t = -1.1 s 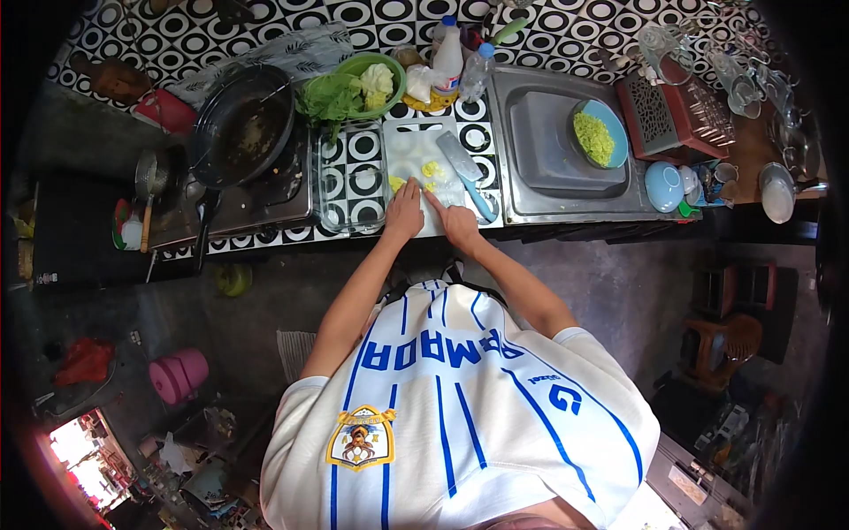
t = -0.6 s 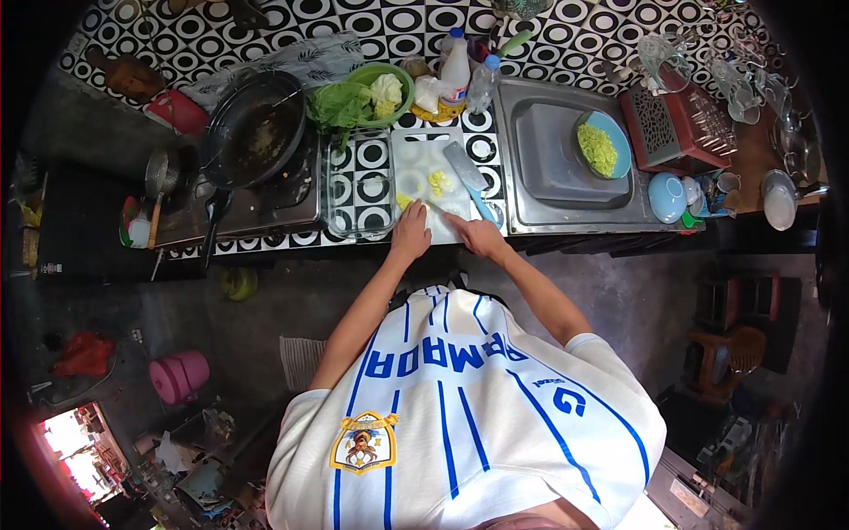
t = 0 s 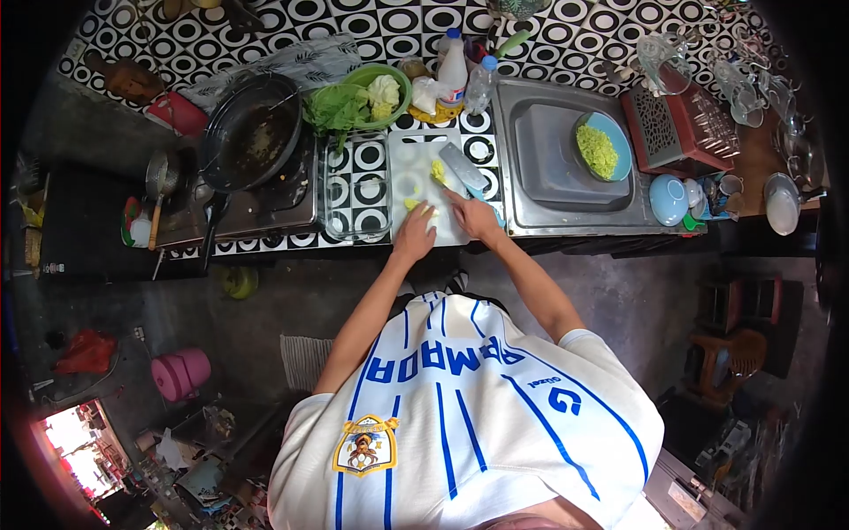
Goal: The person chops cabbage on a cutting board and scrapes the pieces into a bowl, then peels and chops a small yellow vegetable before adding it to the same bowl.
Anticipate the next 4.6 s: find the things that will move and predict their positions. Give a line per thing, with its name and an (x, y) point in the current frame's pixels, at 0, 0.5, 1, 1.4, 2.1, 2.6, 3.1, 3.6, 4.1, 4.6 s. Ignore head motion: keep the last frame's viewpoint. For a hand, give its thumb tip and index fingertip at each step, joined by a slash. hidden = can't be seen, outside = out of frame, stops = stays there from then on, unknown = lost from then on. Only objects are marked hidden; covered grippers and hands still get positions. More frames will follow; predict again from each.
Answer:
cleaver with blue handle: (463, 168) (463, 168) (464, 169) (439, 198) (437, 188) (448, 179) (437, 186) (429, 173) (429, 168) (444, 201)
small knife with blue handle: (443, 188) (489, 176) stops
small yellow vegetable piece: (413, 204) (432, 204) (430, 200) (427, 212) (428, 215) hidden hidden hidden hidden (429, 188)
left hand: (434, 229)/(432, 207) (429, 211)/(427, 200) (430, 211)/(432, 202) (424, 230)/(422, 215) (430, 223)/(431, 213) (431, 189)/(429, 186) (431, 205)/(432, 188) stops
right hand: (454, 209)/(448, 189) (488, 192)/(493, 182) (482, 212)/(488, 200) (467, 217)/(476, 220) (466, 202)/(474, 202) (473, 209)/(475, 208) (451, 221)/(452, 192) (446, 214)/(444, 183) (446, 210)/(442, 180) (463, 240)/(459, 214)

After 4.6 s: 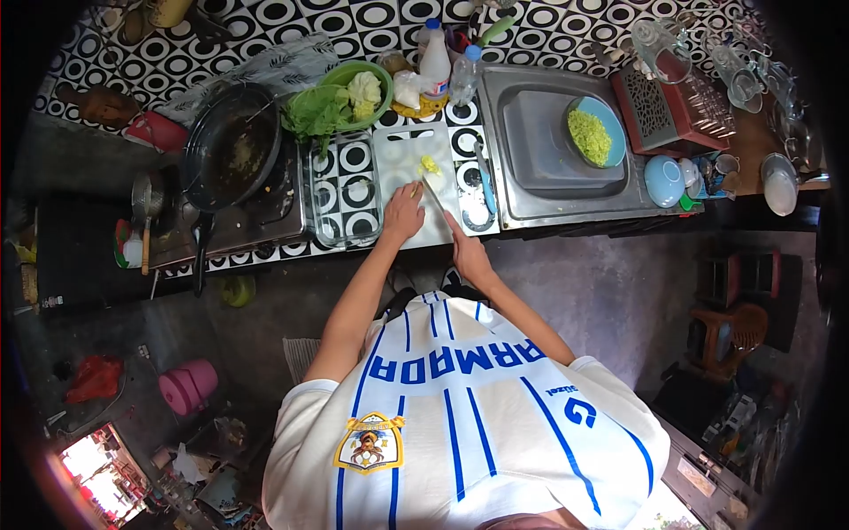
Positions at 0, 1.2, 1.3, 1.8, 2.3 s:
cleaver with blue handle: (435, 200) (430, 204) (431, 205) (400, 145) (409, 173)
right hand: (457, 239)/(451, 212) (446, 237)/(441, 210) (452, 245)/(447, 218) (418, 174)/(411, 149) (431, 212)/(425, 185)

